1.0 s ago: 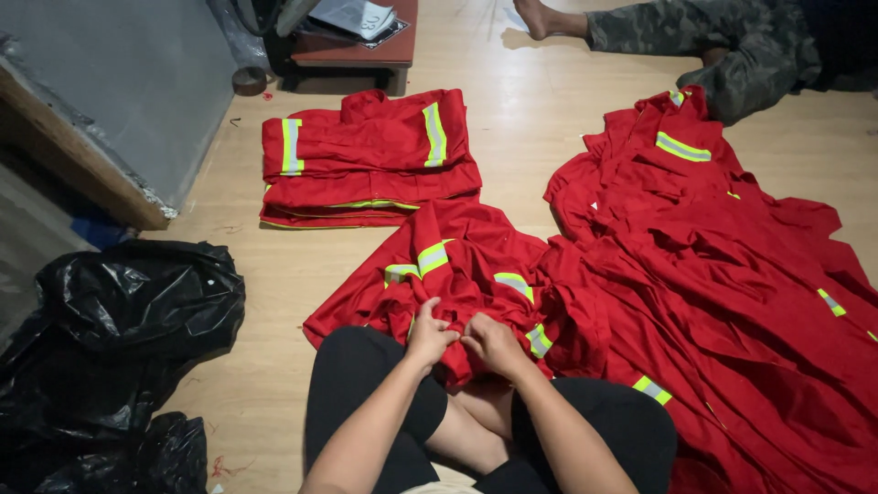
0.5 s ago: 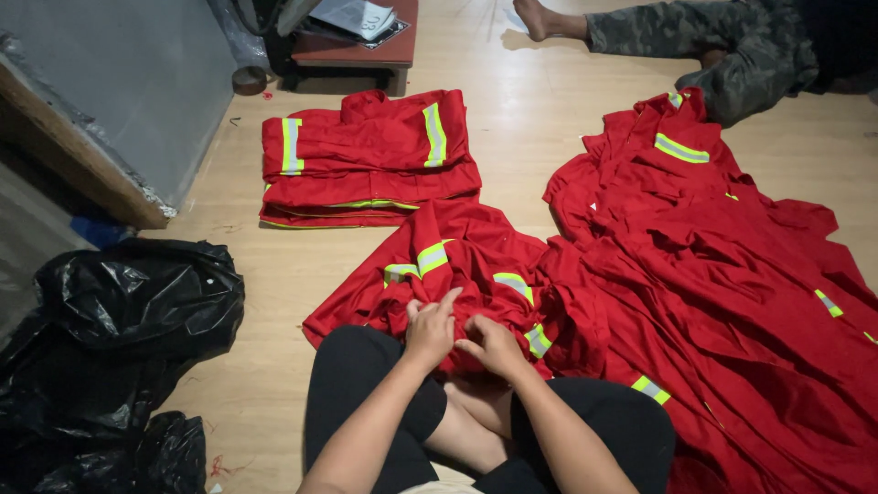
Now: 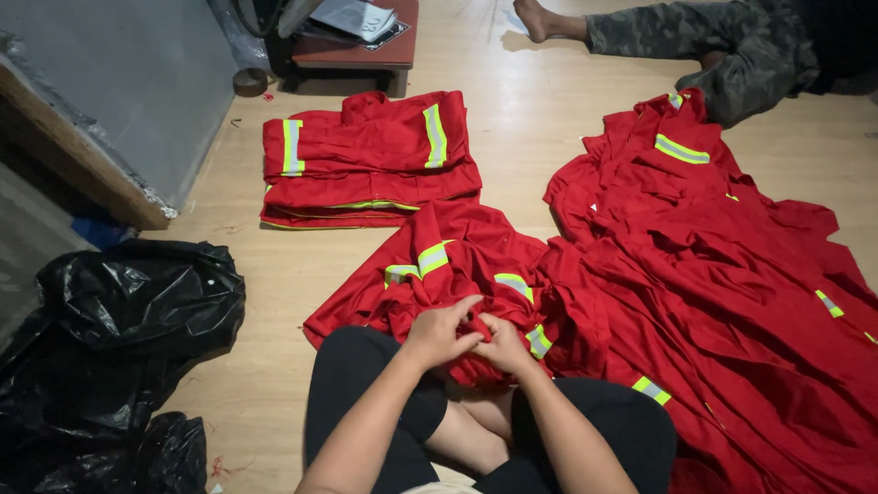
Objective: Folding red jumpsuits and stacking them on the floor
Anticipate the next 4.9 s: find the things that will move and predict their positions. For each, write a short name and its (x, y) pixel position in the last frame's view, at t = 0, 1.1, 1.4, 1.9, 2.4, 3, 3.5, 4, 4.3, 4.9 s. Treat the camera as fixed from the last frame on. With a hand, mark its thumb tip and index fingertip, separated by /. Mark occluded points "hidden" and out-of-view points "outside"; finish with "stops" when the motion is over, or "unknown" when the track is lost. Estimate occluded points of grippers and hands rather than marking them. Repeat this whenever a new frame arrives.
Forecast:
left hand: (476, 338)/(482, 297) (327, 262)/(313, 268) (360, 266)/(318, 275) (443, 312)/(445, 310) (376, 275)/(371, 275) (394, 277)/(385, 270) (509, 341)/(493, 282) (470, 294)/(467, 285) (456, 287)/(464, 278) (472, 296)/(463, 292)
right hand: (461, 345)/(474, 338) (579, 284)/(585, 272) (550, 299)/(563, 292) (470, 334)/(467, 320) (530, 319)/(548, 301) (515, 328)/(519, 320) (548, 298)/(547, 282) (500, 325)/(505, 298) (496, 328)/(481, 315) (486, 315)/(489, 310)

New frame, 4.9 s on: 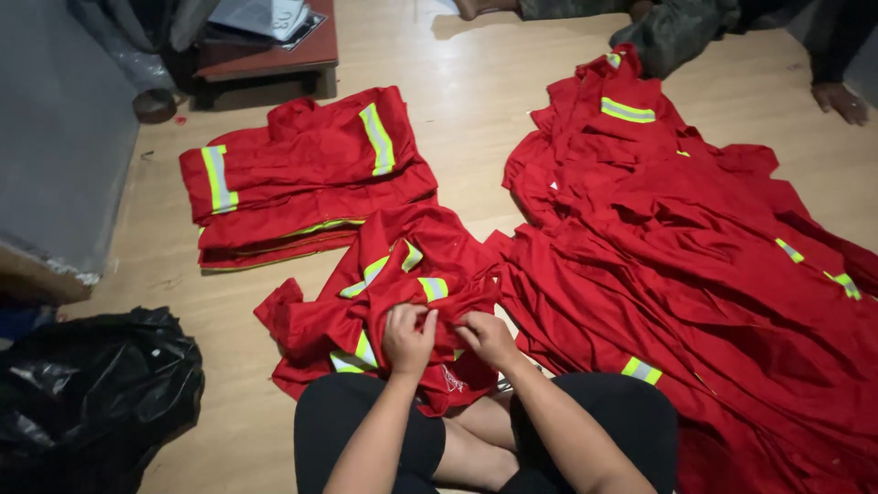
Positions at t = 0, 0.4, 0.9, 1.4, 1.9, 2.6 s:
left hand: (436, 312)/(426, 310) (433, 325)/(413, 315) (443, 330)/(438, 308) (436, 329)/(431, 332) (445, 336)/(440, 332) (442, 335)/(442, 336)
right hand: (455, 328)/(457, 322) (445, 345)/(445, 338) (448, 334)/(451, 328) (459, 328)/(452, 319) (448, 337)/(447, 332) (451, 330)/(457, 345)

